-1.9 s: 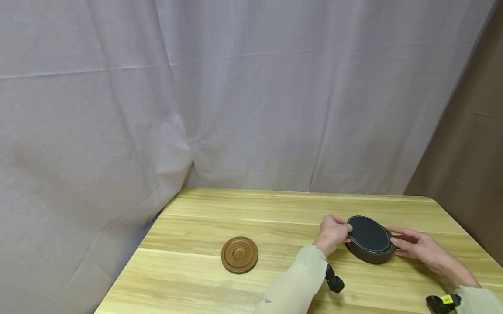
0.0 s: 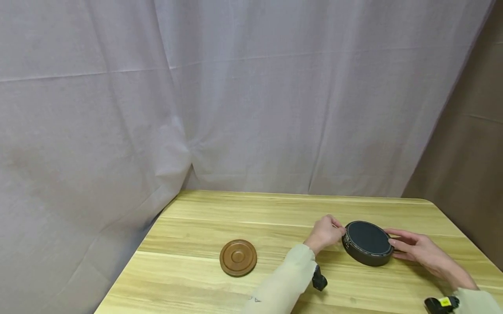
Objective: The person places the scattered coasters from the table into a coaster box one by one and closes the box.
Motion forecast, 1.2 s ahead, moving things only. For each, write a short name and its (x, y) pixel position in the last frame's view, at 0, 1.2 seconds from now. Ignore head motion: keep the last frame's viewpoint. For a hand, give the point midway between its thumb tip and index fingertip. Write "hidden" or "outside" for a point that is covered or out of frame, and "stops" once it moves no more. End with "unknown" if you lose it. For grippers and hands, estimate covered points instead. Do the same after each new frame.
left hand: (350, 229) (310, 218)

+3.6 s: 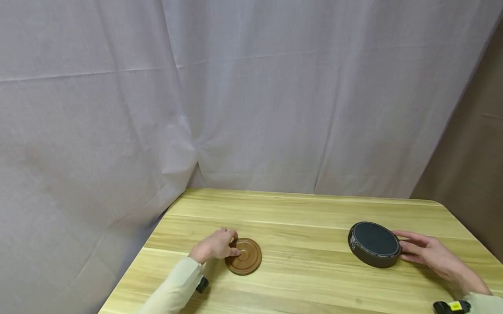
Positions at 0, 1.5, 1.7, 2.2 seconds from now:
brown wooden coaster: (244, 256) (252, 247) (259, 245) (281, 239)
left hand: (248, 246) (262, 229) (268, 226) (286, 221)

